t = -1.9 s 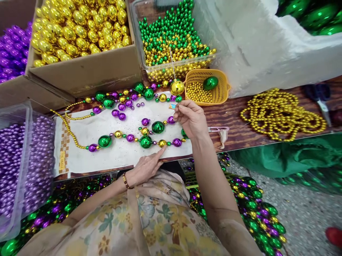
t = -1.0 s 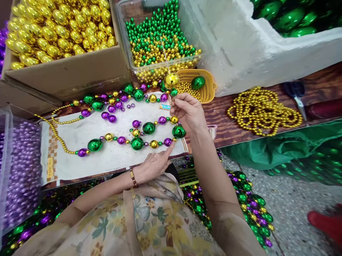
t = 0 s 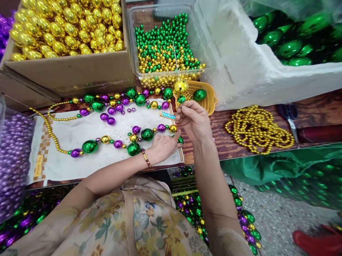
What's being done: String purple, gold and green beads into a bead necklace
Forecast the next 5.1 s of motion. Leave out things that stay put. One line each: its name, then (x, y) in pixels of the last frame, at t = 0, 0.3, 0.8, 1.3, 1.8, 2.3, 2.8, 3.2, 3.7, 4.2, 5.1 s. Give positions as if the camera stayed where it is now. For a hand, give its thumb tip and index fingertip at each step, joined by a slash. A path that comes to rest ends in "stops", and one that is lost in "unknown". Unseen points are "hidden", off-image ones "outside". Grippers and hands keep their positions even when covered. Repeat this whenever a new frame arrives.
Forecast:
long beading needle: (177, 68) (176, 68) (175, 69) (175, 67) (172, 66) (166, 65) (157, 61) (102, 39) (67, 38) (99, 67) (140, 87)
large gold bead: (181, 87) (180, 88) (179, 89) (178, 88) (176, 88) (171, 87) (163, 84) (116, 60) (92, 66) (109, 81) (146, 98)
small green bead: (182, 100) (181, 100) (180, 101) (179, 100) (176, 101) (171, 100) (165, 97) (124, 76) (104, 81) (116, 92) (149, 106)
left hand: (181, 146)/(179, 131) (180, 142)/(174, 127) (180, 140)/(168, 128) (173, 142)/(159, 127) (166, 150)/(154, 131) (157, 151)/(144, 135) (146, 150)/(135, 137) (126, 144)/(125, 134) (121, 139)/(127, 134) (115, 123)/(118, 118) (105, 98)/(111, 97)
right hand: (181, 107)/(183, 107) (180, 107)/(183, 108) (179, 108)/(181, 108) (177, 108)/(181, 109) (174, 109)/(179, 109) (169, 108)/(174, 109) (163, 105)/(168, 105) (124, 85)/(131, 87) (101, 86)/(112, 89) (117, 98)/(122, 99) (148, 112)/(150, 111)

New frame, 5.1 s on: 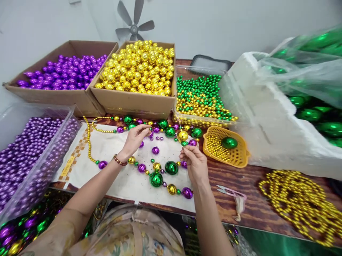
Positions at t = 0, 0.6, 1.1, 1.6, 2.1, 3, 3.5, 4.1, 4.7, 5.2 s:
long beading needle: (180, 125) (196, 133) (197, 134) (185, 132) (178, 119) (160, 112) (152, 121) (148, 122) (152, 111) (140, 88)
large gold bead: (183, 136) (197, 142) (197, 143) (187, 141) (184, 132) (167, 124) (160, 131) (156, 130) (161, 121) (154, 104)
small green bead: (184, 144) (196, 150) (197, 151) (188, 149) (186, 141) (171, 133) (165, 137) (161, 137) (165, 129) (161, 114)
left hand: (150, 128)/(152, 126) (172, 121)/(175, 123) (163, 137)/(166, 138) (165, 138)/(165, 138) (183, 127)/(185, 127) (151, 125)/(157, 121) (160, 129)/(162, 125) (160, 133)/(159, 121) (160, 133)/(159, 121) (158, 166)/(157, 169)
right hand: (183, 149)/(184, 149) (195, 155)/(195, 156) (195, 156)/(195, 157) (188, 154)/(187, 155) (187, 145)/(187, 146) (171, 137)/(172, 138) (166, 142)/(167, 143) (162, 139)/(164, 142) (168, 132)/(169, 135) (162, 118)/(165, 120)

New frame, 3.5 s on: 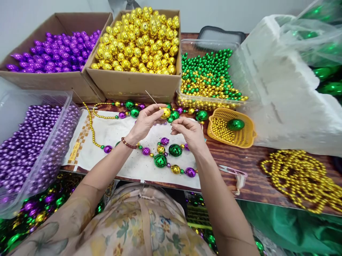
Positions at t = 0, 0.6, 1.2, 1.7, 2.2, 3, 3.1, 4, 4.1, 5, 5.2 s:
long beading needle: (157, 103) (152, 104) (156, 91) (143, 60) (134, 92) (134, 110) (135, 111) (173, 74) (185, 87) (208, 122) (207, 119)
large gold bead: (165, 113) (160, 112) (166, 101) (159, 80) (146, 105) (143, 118) (141, 116) (131, 124) (132, 123) hidden hidden
small green bead: (170, 119) (166, 119) (171, 110) (167, 92) (154, 112) (151, 123) (149, 122) hidden hidden hidden hidden
left hand: (165, 110)/(167, 107) (165, 115)/(164, 103) (165, 116)/(164, 103) (162, 150)/(162, 152) (154, 142)/(155, 144) (153, 116)/(151, 109) (151, 115)/(150, 111) (135, 128)/(133, 120) (133, 127)/(131, 118) (189, 93)/(193, 93) (189, 95)/(190, 95)
right hand: (171, 124)/(172, 126) (167, 122)/(169, 125) (173, 113)/(174, 116) (168, 96)/(171, 98) (155, 116)/(158, 118) (152, 125)/(155, 127) (154, 126)/(156, 128) (179, 107)/(181, 108) (185, 114)/(187, 113) (201, 137)/(201, 139) (200, 135)/(201, 135)

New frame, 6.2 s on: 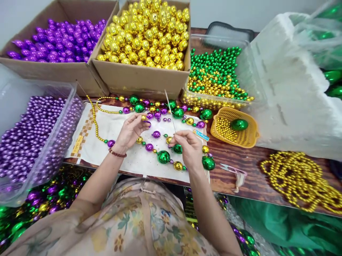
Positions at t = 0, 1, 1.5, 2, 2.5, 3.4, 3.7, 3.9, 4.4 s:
long beading needle: (170, 112) (159, 137) (167, 123) hidden hidden (185, 133) (171, 117) (159, 122) (157, 125)
large green bead: (239, 124) (239, 124) (239, 124) (239, 124) (243, 125) (187, 123) (148, 106) (145, 101) (145, 101)
small gold bead: (144, 118) (141, 118) (173, 138) hidden hidden hidden (177, 135) (169, 139) (168, 141)
left hand: (143, 116)/(146, 116) (140, 113)/(144, 116) (163, 113)/(167, 109) (252, 127)/(251, 127) (254, 132)/(254, 121) (200, 125)/(199, 111) (143, 94)/(152, 99) (135, 91)/(147, 97) (136, 90)/(144, 93)
right hand: (175, 135)/(175, 136) (166, 149)/(167, 153) (174, 142)/(173, 144) (177, 143)/(175, 145) (175, 144)/(173, 148) (184, 139)/(181, 140) (178, 139)/(176, 141) (171, 143)/(170, 145) (167, 145)/(167, 147)

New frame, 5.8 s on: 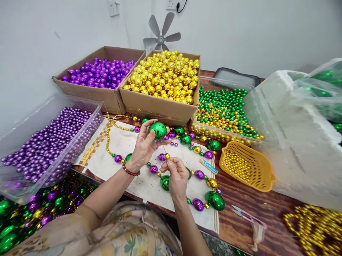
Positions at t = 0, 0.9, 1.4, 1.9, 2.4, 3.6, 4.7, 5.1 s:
long beading needle: (164, 148) (161, 131) (163, 132) (177, 133) (190, 135) (168, 141) (192, 132) (194, 135)
large green bead: (158, 131) (164, 140) (167, 141) (178, 141) (189, 145) (172, 149) (172, 149) (169, 152)
small gold bead: (167, 156) (165, 152) (169, 151) (179, 152) (188, 156) (177, 159) hidden hidden
left hand: (158, 129)/(155, 122) (163, 137)/(162, 132) (166, 133)/(167, 133) (173, 133)/(178, 134) (174, 143)/(176, 144) (161, 125)/(162, 126) (183, 141)/(181, 142) (181, 145)/(179, 147)
right hand: (168, 160)/(167, 163) (165, 156)/(164, 157) (169, 154)/(169, 156) (179, 155)/(179, 157) (187, 159)/(186, 162) (178, 162)/(177, 166) (198, 125)/(195, 129) (190, 132)/(191, 137)

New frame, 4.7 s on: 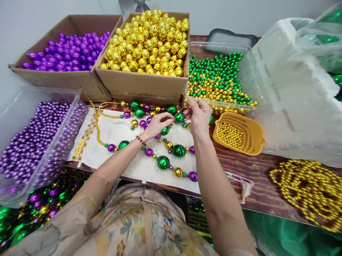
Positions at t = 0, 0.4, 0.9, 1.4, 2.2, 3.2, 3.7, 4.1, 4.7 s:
long beading needle: (183, 108) (185, 111) (204, 81) (243, 44) (148, 78) (158, 96) (144, 111) (155, 120) (149, 130)
large green bead: (164, 129) (161, 133) (160, 132) (162, 133) (138, 135) (132, 136) stops
left hand: (174, 119)/(173, 121) (173, 124)/(171, 126) (171, 124)/(171, 126) (165, 127)/(169, 127) (133, 129)/(133, 130) (121, 132)/(122, 133) (118, 125)/(120, 125) (144, 112)/(147, 114) (162, 59)/(161, 59)
right hand: (188, 99)/(185, 104) (180, 108)/(182, 114) (189, 103)/(192, 107) (217, 77)/(219, 82) (153, 110)/(156, 108) (150, 120)/(152, 119) (143, 131)/(143, 130) (148, 138)/(147, 137) (148, 139)/(145, 141)

